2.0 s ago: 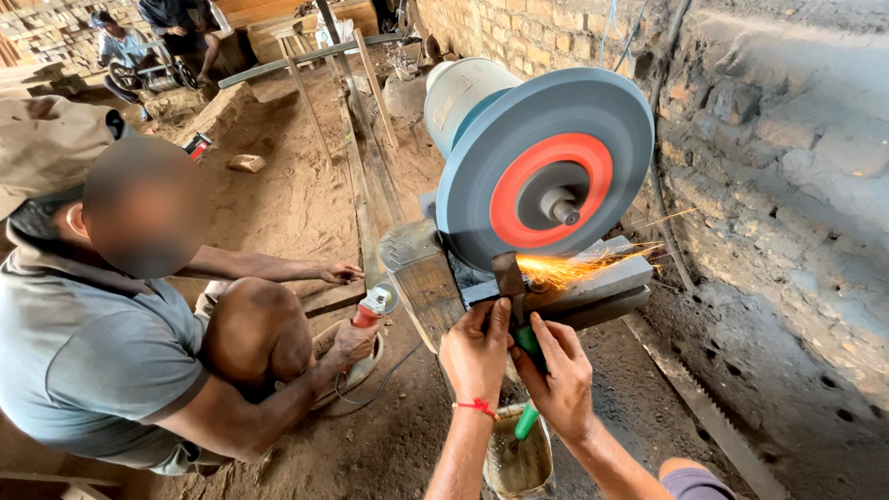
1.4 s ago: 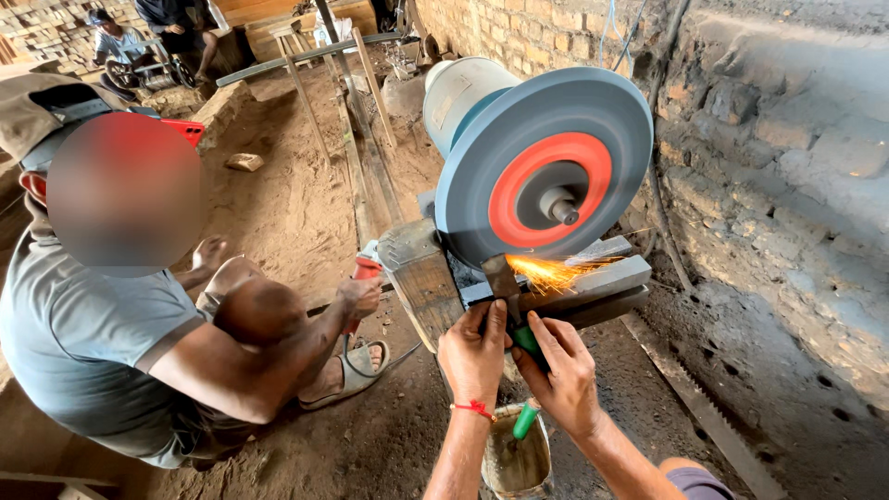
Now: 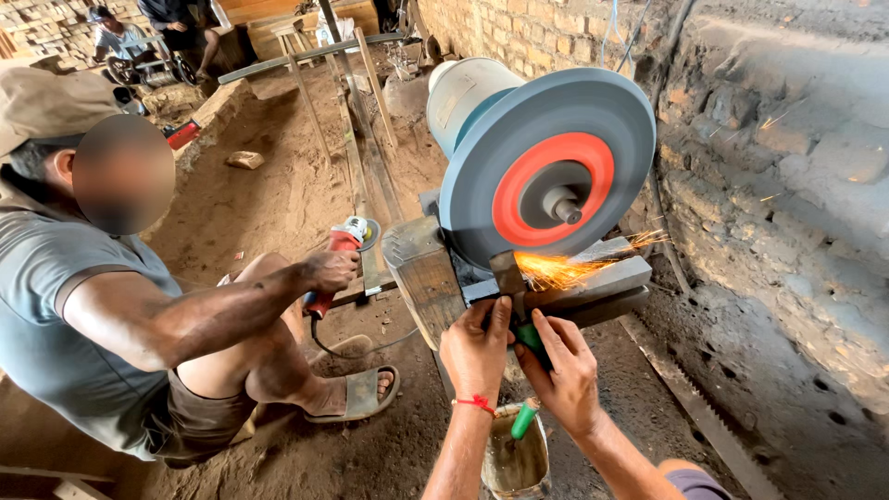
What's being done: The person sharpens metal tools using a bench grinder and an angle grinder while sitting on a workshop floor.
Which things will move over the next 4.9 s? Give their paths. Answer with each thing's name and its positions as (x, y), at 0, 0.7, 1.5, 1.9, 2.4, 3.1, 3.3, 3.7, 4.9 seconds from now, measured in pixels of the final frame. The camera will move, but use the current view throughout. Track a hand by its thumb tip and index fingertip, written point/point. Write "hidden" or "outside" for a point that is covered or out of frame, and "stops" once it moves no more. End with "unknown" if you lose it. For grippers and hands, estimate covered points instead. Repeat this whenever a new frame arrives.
wide chisel with green handle: (521, 318) (578, 423) hidden hidden hidden (538, 423) (553, 457) (571, 475) (556, 345)
left hand: (505, 298)/(503, 304) (496, 300)/(498, 308) (494, 308)/(494, 306) (500, 312)/(501, 311) (504, 319)/(505, 322) (507, 315)/(510, 315) (504, 317)/(507, 316) (491, 318)/(501, 323) (505, 313)/(511, 318)
right hand: (524, 345)/(538, 310) (577, 445)/(582, 414) (490, 444)/(494, 421) (493, 449)/(498, 422) (523, 456)/(525, 455) (545, 453)/(537, 447) (561, 466)/(557, 443) (594, 477)/(563, 470) (557, 374)/(570, 339)

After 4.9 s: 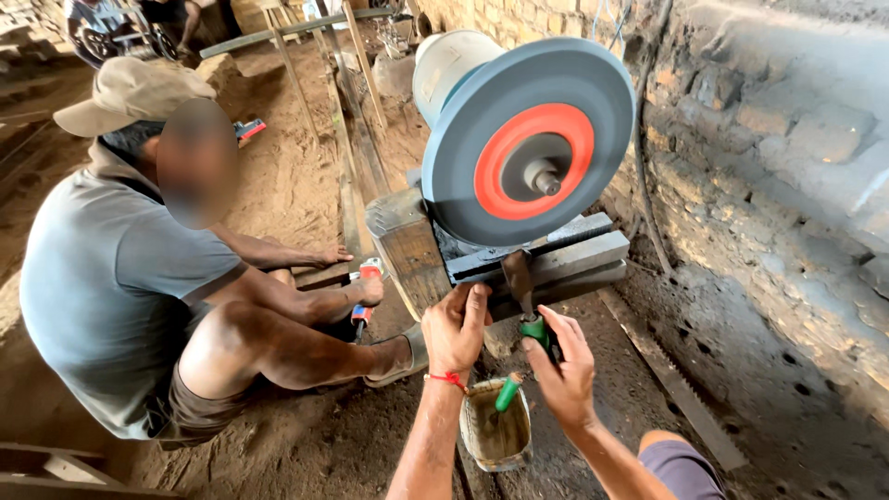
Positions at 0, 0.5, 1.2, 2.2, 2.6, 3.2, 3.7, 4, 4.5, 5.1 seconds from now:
wide chisel with green handle: (529, 317) (496, 295) stops
right hand: (530, 343)/(543, 311) (495, 321)/(513, 291) stops

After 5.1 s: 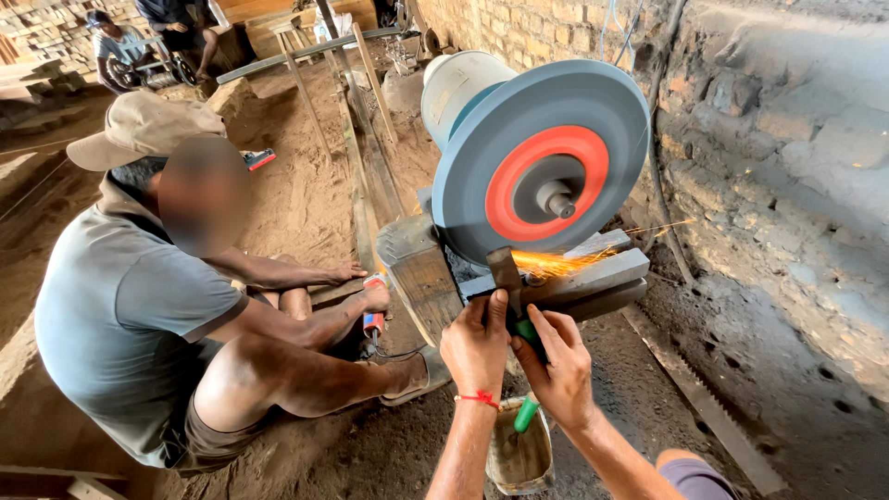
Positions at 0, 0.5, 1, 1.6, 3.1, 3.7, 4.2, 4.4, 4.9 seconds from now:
wide chisel with green handle: (518, 314) (514, 317) (517, 314) (521, 311) (521, 310) (518, 311) (520, 312) (522, 311) (549, 339)
right hand: (517, 337)/(534, 304) (515, 341)/(530, 307) (515, 339)/(532, 306) (520, 335)/(536, 304) (520, 334)/(536, 304) (519, 334)/(534, 302) (520, 335)/(535, 302) (521, 334)/(537, 303) (553, 359)/(559, 330)

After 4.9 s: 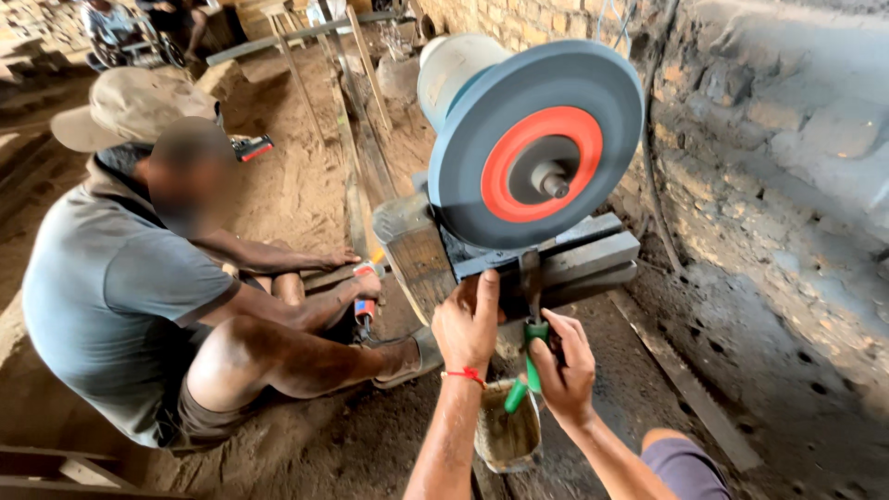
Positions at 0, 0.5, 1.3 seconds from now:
wide chisel with green handle: (535, 321) (567, 418) (549, 445)
right hand: (539, 340)/(546, 312) (590, 427)/(551, 417) (568, 458)/(539, 447)

